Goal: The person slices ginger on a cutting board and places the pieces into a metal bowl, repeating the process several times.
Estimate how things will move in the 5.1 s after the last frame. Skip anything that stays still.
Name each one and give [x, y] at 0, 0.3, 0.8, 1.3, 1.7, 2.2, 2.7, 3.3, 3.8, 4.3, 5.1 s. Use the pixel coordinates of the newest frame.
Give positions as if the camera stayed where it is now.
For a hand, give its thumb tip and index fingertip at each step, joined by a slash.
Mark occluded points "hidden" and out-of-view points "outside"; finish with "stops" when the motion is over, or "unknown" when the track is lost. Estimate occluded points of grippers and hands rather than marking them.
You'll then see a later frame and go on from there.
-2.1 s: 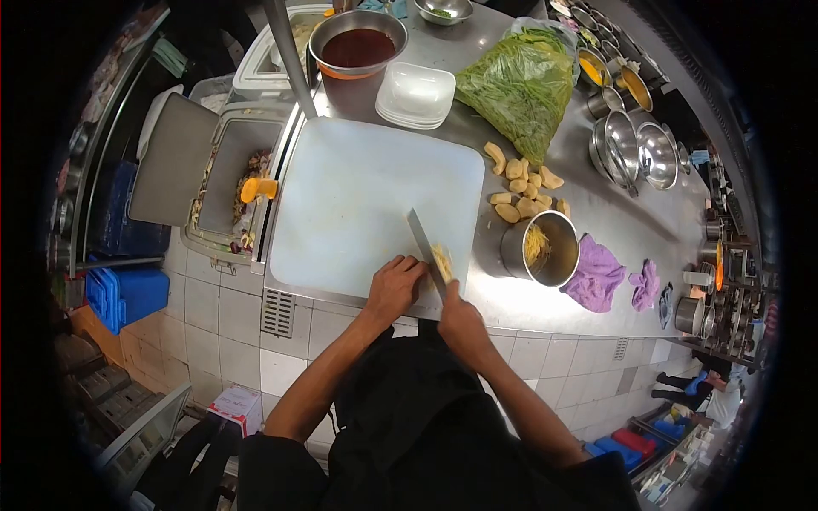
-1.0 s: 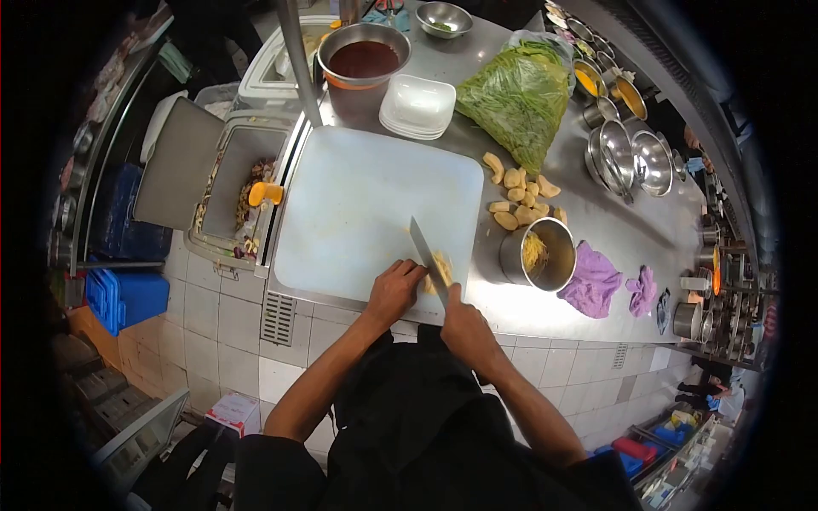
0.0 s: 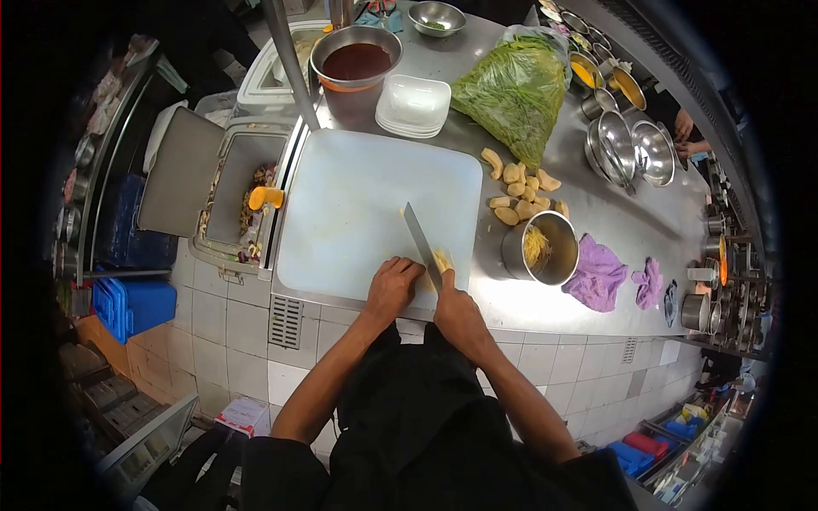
steel cleaver: [422, 244] [428, 262] [420, 247] [421, 247] [418, 240] [418, 240] [423, 253] [418, 246] [417, 243] [416, 238] [420, 245]
right hand: [445, 298]/[448, 284] [452, 316]/[455, 301] [445, 304]/[448, 284] [447, 303]/[450, 282] [440, 293]/[446, 277] [433, 287]/[443, 276] [447, 309]/[451, 287] [434, 299]/[440, 281] [432, 292]/[440, 280] [432, 286]/[442, 274] [436, 302]/[441, 285]

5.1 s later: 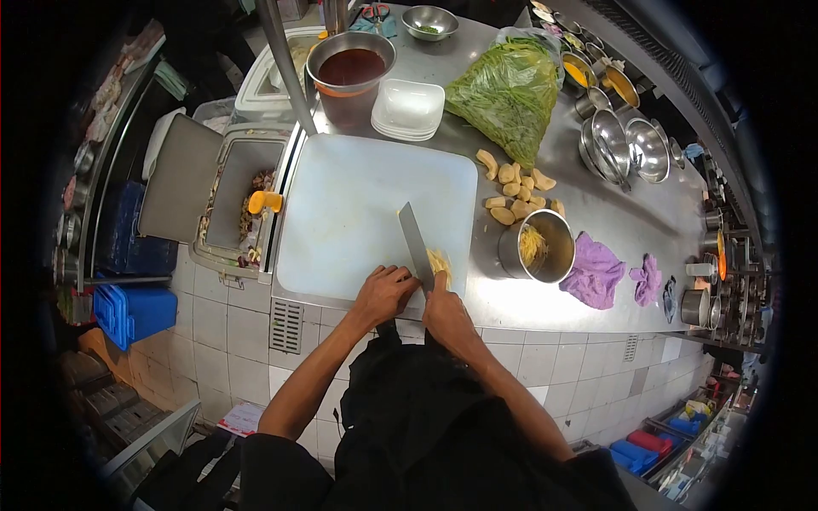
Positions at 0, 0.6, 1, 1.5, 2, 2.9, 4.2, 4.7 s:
steel cleaver: [417, 245] [436, 241] [437, 249] [446, 239] [473, 244] [444, 248] [559, 254] [560, 244]
bunch of sliced ginger: [438, 264] [421, 265] [421, 263] [420, 262] [437, 269] [437, 268] [555, 243] hidden
left hand: [409, 291]/[415, 286] [402, 286]/[404, 281] [400, 235]/[450, 249] [398, 232]/[430, 246] [463, 309]/[454, 259] [438, 256]/[424, 232] [583, 283]/[590, 255] [575, 262]/[580, 232]
right hand: [434, 301]/[438, 285] [445, 285]/[460, 272] [451, 282]/[455, 278] [464, 273]/[474, 273] [491, 272]/[499, 274] [462, 280]/[472, 269] [597, 290]/[594, 284] [596, 281]/[593, 275]

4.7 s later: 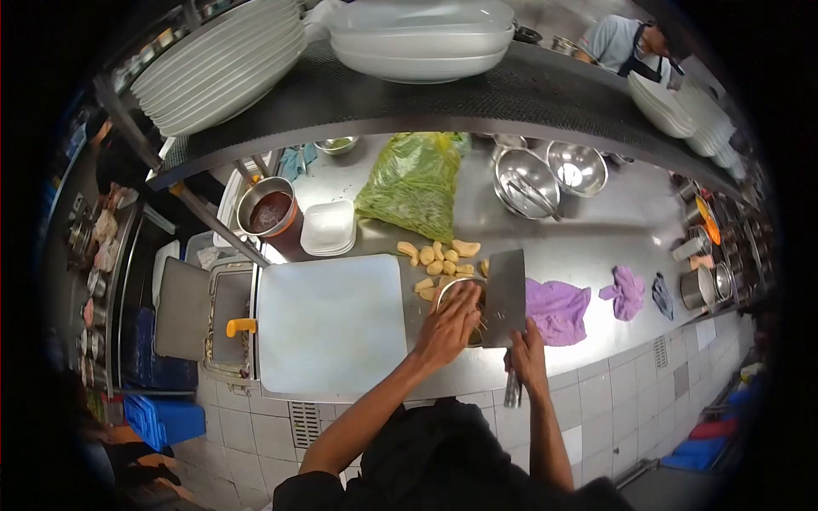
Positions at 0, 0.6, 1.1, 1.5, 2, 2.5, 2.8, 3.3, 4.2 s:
steel cleaver: [505, 299] [516, 267] [360, 329] [353, 339] [341, 338] [341, 338] [341, 338] [351, 338] [382, 313]
peeled ginger piece: [423, 285] [423, 285] [423, 285] [423, 285] [423, 285] [425, 281] [363, 298] [334, 380] [354, 364]
left hand: [479, 321]/[478, 291] [462, 333]/[458, 314] [270, 379]/[266, 368] [319, 344]/[312, 333] [407, 293]/[414, 278] [420, 288]/[423, 276] [370, 305]/[359, 296] [331, 378]/[330, 379] [355, 369]/[354, 356]
right hand: [514, 330]/[513, 325] [503, 335]/[519, 303] [377, 358]/[362, 344] [350, 380]/[364, 373] [714, 496]/[655, 498] [733, 347]/[672, 374] [407, 332]/[420, 333] [397, 373]/[390, 349] [405, 344]/[407, 328]

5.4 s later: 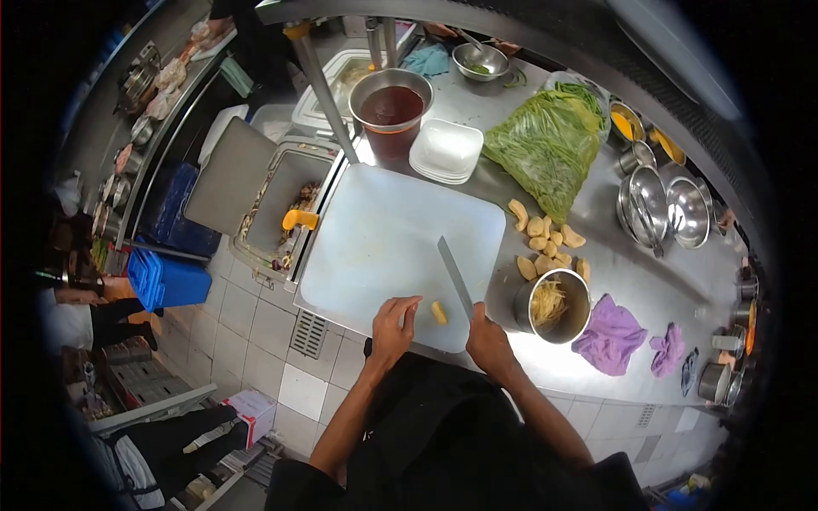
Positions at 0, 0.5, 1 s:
steel cleaver: [455, 276] [449, 311] [451, 324]
left hand: [420, 310]/[420, 299] [436, 318]/[438, 313] [436, 318]/[441, 311]
right hand: [471, 323]/[476, 316] [474, 373]/[474, 352] [473, 388]/[475, 365]

